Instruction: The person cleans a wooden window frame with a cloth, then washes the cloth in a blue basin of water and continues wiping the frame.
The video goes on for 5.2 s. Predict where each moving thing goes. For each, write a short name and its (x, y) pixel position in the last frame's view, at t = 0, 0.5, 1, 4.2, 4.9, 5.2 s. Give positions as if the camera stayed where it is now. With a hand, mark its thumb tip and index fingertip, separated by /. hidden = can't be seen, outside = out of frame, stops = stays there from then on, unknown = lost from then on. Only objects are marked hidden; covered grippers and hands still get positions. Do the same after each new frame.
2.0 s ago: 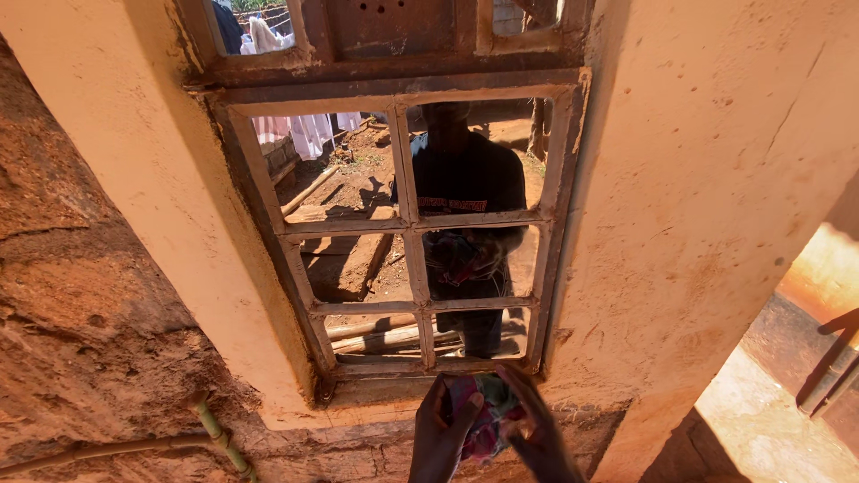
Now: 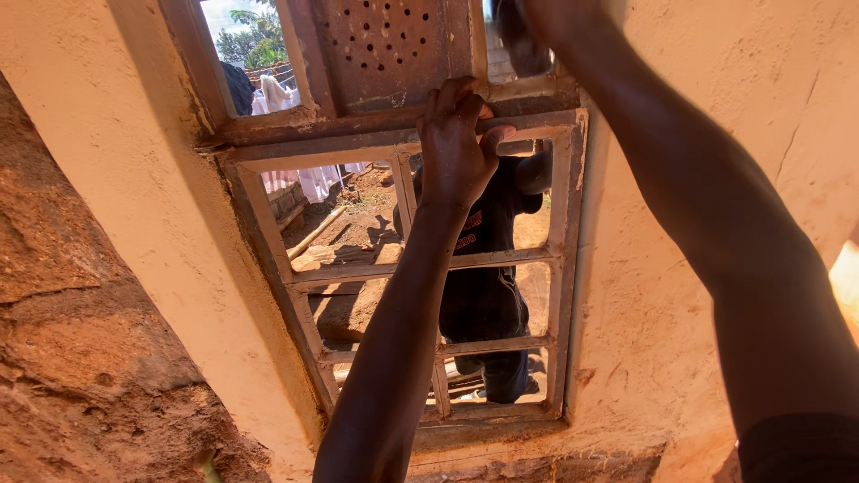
pink and green patterned cloth: hidden (500, 29) (478, 39) (265, 183) (315, 278) (305, 239)
left hand: (515, 133)/(488, 123) (508, 129)/(487, 116) (498, 125)/(476, 110) (257, 222)/(239, 196) (316, 336)/(308, 325) (356, 331)/(348, 321)

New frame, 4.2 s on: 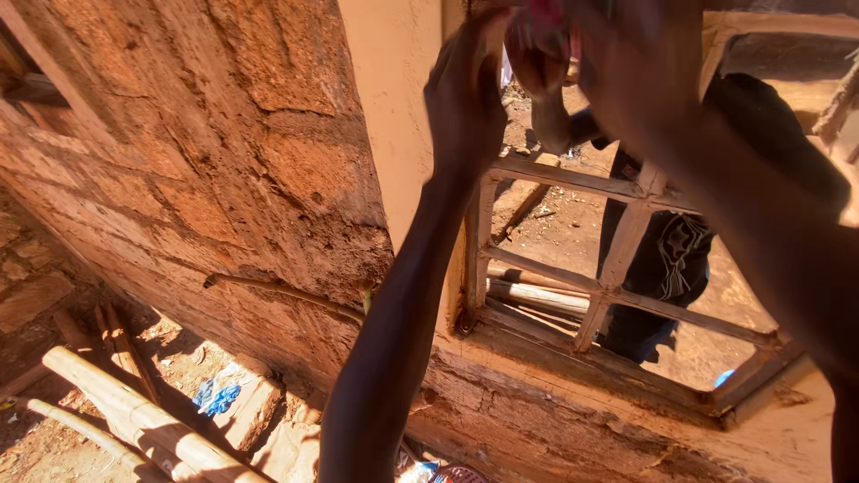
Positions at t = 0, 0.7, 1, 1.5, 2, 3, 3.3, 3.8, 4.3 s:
pink and green patterned cloth: (553, 19) (511, 154) (523, 106) (625, 87) (554, 234) (582, 222) (571, 278) (514, 318) (578, 320)
left hand: (500, 68)/(501, 29) (495, 214)/(491, 199) (535, 225)/(529, 211) (549, 238)/(544, 225) (511, 295)/(506, 287) (532, 322)/(528, 314) (507, 344)/(504, 334) (501, 356)/(497, 350) (550, 358)/(545, 351)
right hand: (587, 69)/(568, 35) (522, 171)/(500, 159) (533, 137)/(509, 120) (651, 103)/(617, 80) (558, 257)/(536, 231) (570, 242)/(565, 221) (583, 292)/(562, 269) (515, 337)/(502, 315) (574, 345)/(557, 325)

